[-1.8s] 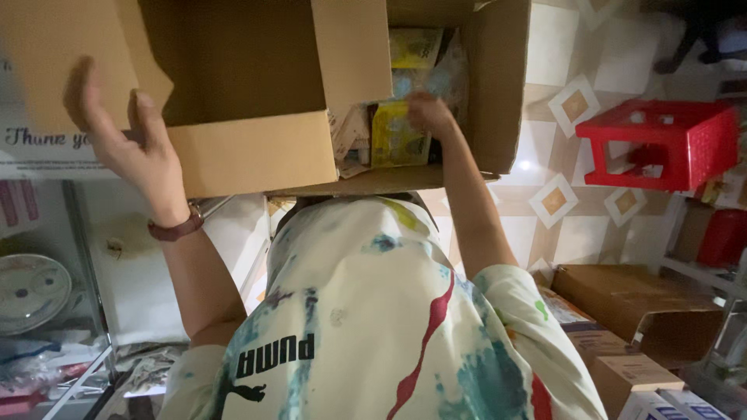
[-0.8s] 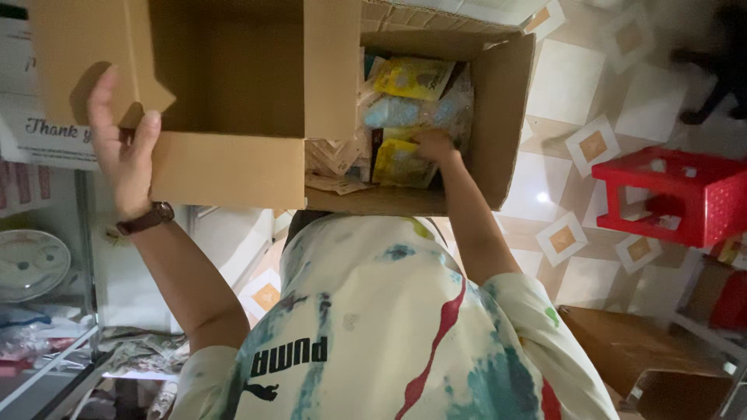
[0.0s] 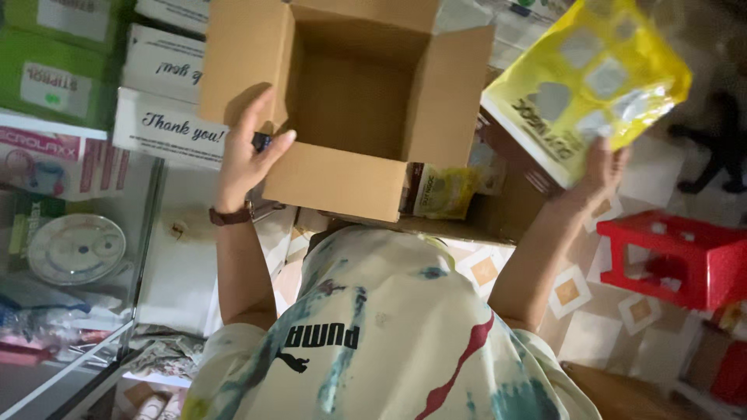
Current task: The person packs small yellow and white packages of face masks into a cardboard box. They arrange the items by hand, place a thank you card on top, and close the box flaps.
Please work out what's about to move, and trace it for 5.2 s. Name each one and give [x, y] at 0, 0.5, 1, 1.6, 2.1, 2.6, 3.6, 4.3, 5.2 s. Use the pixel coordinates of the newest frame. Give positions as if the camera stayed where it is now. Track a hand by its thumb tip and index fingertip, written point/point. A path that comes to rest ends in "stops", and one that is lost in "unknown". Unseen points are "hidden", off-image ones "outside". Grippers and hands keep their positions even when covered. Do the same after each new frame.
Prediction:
yellow face mask package: [584, 93] [487, 50] [392, 120] [452, 80] [332, 48] [332, 87] [323, 95] stops
yellow face mask package: [493, 113] [493, 113] [493, 113] [493, 113] [493, 113] [493, 113] [493, 113] [478, 119] [423, 138]
left hand: [292, 136]/[270, 92] [296, 148]/[270, 93] [290, 142]/[260, 86] [288, 140]/[257, 86] [289, 139]/[246, 77] [296, 141]/[249, 73] [294, 141]/[260, 84] stops
right hand: [599, 133]/[614, 120] [521, 76]/[543, 58] [433, 146]/[434, 114] [504, 97]/[492, 76] [378, 77]/[374, 68] [346, 118]/[330, 105] [481, 132]/[479, 126] [472, 134]/[480, 128] [399, 205]/[397, 192]

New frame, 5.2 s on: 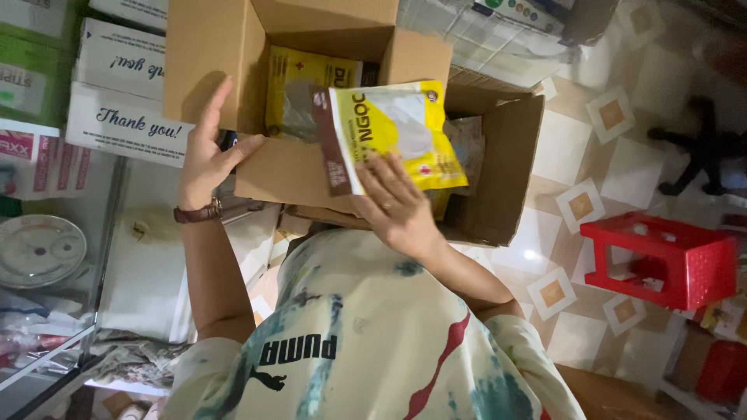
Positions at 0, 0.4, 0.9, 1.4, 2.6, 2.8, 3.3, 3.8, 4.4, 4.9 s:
yellow face mask package: [388, 138] [373, 130] [377, 120] [337, 100] [318, 99] stops
yellow face mask package: [438, 203] [438, 203] [438, 203] [438, 203] [438, 203] [438, 203] [438, 203] [418, 192] [421, 200] [490, 118]
right hand: [369, 205]/[367, 191] [374, 172]/[365, 149] [407, 149]/[416, 100] [375, 108]/[375, 83] [437, 93]/[434, 73] [510, 90]/[503, 81] [433, 171]/[435, 165] [424, 185]/[426, 179] [425, 189]/[426, 185] [505, 136]/[542, 102]

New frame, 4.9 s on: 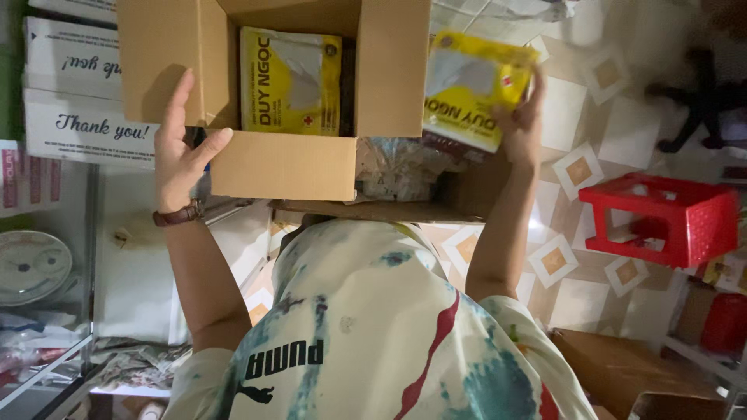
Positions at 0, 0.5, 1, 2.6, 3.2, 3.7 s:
yellow face mask package: [476, 96] outside [285, 43] [293, 77] stops
left hand: [230, 132]/[190, 74] [230, 137]/[189, 80] [232, 141]/[189, 82] [229, 128]/[194, 76] [235, 117]/[204, 71] [232, 117]/[202, 72]
right hand: [493, 113]/[529, 73] [594, 5]/outside outside unknown

